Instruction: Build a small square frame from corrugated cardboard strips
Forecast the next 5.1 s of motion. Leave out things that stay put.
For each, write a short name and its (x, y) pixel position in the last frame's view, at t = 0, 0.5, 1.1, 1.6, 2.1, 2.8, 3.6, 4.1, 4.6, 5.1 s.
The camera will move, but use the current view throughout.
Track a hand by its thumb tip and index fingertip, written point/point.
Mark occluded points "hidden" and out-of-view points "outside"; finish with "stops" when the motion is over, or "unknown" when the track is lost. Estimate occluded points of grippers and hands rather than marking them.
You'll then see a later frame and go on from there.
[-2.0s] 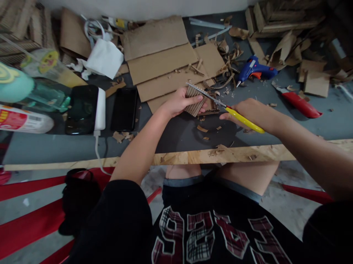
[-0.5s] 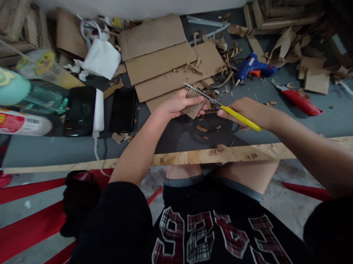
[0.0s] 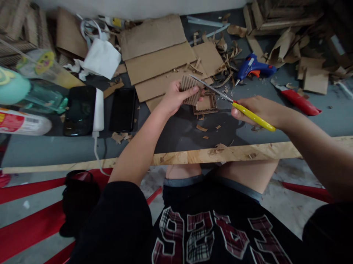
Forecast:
scissors with red and yellow handles: (233, 103) (230, 105) (229, 106) (229, 107) (229, 107) (226, 108) (222, 109) (225, 102) (236, 105) (232, 106)
small ribbed cardboard piece: (190, 90) (191, 91) (190, 92) (190, 93) (190, 93) (194, 99) (195, 103) (193, 99) (193, 87) (194, 91)
left hand: (203, 84)/(199, 88) (202, 86)/(199, 89) (202, 87)/(198, 90) (201, 88)/(198, 91) (203, 86)/(197, 92) (206, 95)/(200, 98) (210, 97)/(205, 99) (205, 96)/(201, 98) (201, 87)/(201, 86) (202, 91)/(201, 90)
right hand: (227, 112)/(242, 117) (225, 115)/(235, 117) (222, 116)/(238, 117) (222, 114)/(239, 117) (221, 113)/(238, 118) (217, 116)/(237, 120) (214, 115)/(232, 123) (216, 108)/(237, 118) (227, 112)/(242, 120) (225, 115)/(239, 120)

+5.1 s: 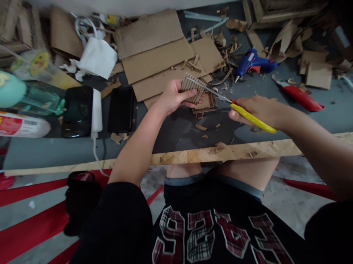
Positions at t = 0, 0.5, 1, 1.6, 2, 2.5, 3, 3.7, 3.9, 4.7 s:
scissors with red and yellow handles: (232, 104) (232, 107) (232, 108) (230, 110) (228, 110) (242, 109) (237, 112) (244, 112) (241, 112) (245, 112)
small ribbed cardboard piece: (192, 89) (193, 90) (196, 97) (196, 98) (196, 100) (192, 90) (193, 92) stops
left hand: (200, 89)/(199, 88) (201, 90)/(200, 87) (205, 94)/(203, 94) (207, 97)/(205, 100) (208, 98)/(206, 98) (202, 89)/(200, 90) (206, 89)/(202, 92) (204, 87)/(200, 91) (206, 90)/(200, 95) (206, 91)/(200, 96)
right hand: (225, 113)/(239, 118) (224, 113)/(242, 117) (219, 116)/(239, 120) (215, 118)/(233, 123) (215, 115)/(233, 120) (225, 112)/(241, 118) (221, 117)/(239, 120) (224, 118)/(239, 120) (222, 118)/(240, 120) (224, 115)/(245, 120)

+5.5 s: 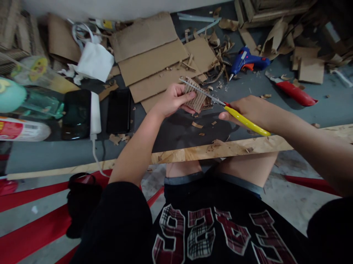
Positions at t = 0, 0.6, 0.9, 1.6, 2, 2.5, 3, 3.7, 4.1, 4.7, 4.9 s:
scissors with red and yellow handles: (225, 106) (219, 105) (239, 106) (261, 100) stops
small ribbed cardboard piece: (195, 98) (190, 99) (167, 78) hidden hidden hidden hidden (166, 82) stops
thin corrugated cardboard strip: hidden hidden hidden hidden hidden hidden (182, 85) (196, 85) (200, 88) stops
thin corrugated cardboard strip: hidden (199, 66) (199, 66) (199, 66) (199, 65) (209, 31) (211, 43) (223, 63) (227, 75) (223, 76) (223, 81)
left hand: (199, 91)/(198, 99) (195, 86)/(193, 98) (174, 74)/(167, 80) (190, 91)/(188, 89) (182, 83)/(184, 80) (180, 78)/(187, 78) (177, 85)/(181, 92) (202, 94)/(198, 81) (204, 92)/(201, 88) (197, 87)/(194, 81) (197, 86)/(196, 79)
right hand: (216, 113)/(234, 120) (209, 112)/(226, 121) (230, 114)/(250, 114) (233, 94)/(241, 90) (205, 64)/(201, 64) (211, 38)/(211, 34) (206, 59)/(210, 53) (197, 79)/(216, 71) (208, 83)/(221, 83) (203, 86)/(214, 86) (204, 88)/(215, 92)

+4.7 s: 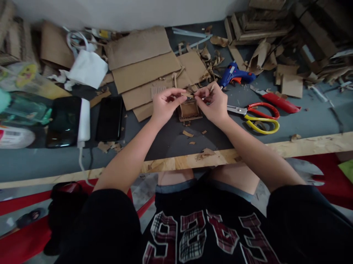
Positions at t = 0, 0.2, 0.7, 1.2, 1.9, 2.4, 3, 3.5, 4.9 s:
thin corrugated cardboard strip: (212, 89) (212, 94) (213, 90) (213, 90) (214, 91) (213, 92) (214, 91) (219, 89) (216, 98)
left hand: (188, 98)/(186, 92) (187, 98)/(187, 91) (189, 100)/(189, 92) (189, 100)/(190, 97) (187, 103)/(191, 99) (186, 102)/(190, 99) (188, 103)/(191, 101) (191, 105)/(189, 99) (193, 103)/(192, 102)
right hand: (193, 98)/(204, 97) (195, 99)/(205, 103) (192, 99)/(205, 102) (190, 100)/(199, 98) (192, 101)/(202, 101) (192, 102)/(202, 102) (192, 103)/(205, 102) (195, 99)/(206, 99) (194, 104)/(207, 107)

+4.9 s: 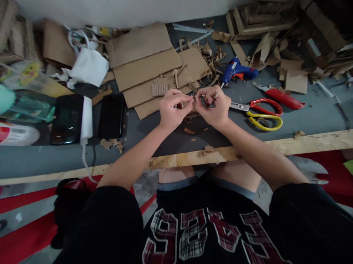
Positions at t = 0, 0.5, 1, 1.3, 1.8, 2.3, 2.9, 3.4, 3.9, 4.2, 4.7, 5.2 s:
thin corrugated cardboard strip: (193, 100) (195, 97) (193, 95) (192, 91) (195, 88) (191, 95) stops
thin corrugated cardboard strip: (217, 93) (219, 82) (221, 82) (218, 90) (222, 86) (215, 84) (208, 89) hidden hidden hidden hidden hidden
left hand: (193, 100)/(193, 99) (194, 101)/(193, 99) (192, 99)/(191, 97) (190, 98)/(192, 95) (191, 104)/(201, 94) (188, 94)/(185, 93) (188, 100)/(186, 100) (188, 99)/(187, 98) (176, 97)/(180, 81) (182, 101)/(184, 90) (182, 103)/(186, 94) (183, 103)/(186, 95)
right hand: (195, 101)/(208, 103) (196, 96)/(206, 94) (195, 99)/(205, 93) (196, 96)/(205, 99) (199, 89)/(203, 92) (200, 94)/(206, 95) (202, 99)/(205, 101) (203, 98)/(202, 101) (200, 100)/(201, 100) (198, 102)/(198, 100) stops

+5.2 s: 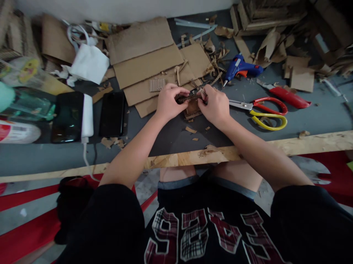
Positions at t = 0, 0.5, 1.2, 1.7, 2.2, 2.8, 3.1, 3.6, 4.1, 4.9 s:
scissors with red and yellow handles: (252, 108) (252, 108) (252, 108) (252, 108) (252, 108) (256, 105) (277, 90) (232, 114) (219, 113) (223, 106)
thin corrugated cardboard strip: hidden hidden (203, 77) (182, 74) stops
left hand: (185, 101)/(188, 94) (189, 98)/(190, 97) (191, 100)/(190, 99) (195, 101)/(195, 98) (194, 95)/(194, 93) (191, 92)/(191, 88) (191, 92)/(191, 89) (188, 88)/(186, 85) (192, 93)/(191, 90) (189, 90)/(188, 86)
right hand: (203, 100)/(200, 98) (202, 99)/(202, 98) (201, 80)/(199, 81) (205, 96)/(204, 100) (260, 111)/(261, 102) (260, 121)/(270, 115) (269, 110)/(292, 101) (226, 123)/(232, 129) (210, 120)/(228, 130) (214, 110)/(231, 127)

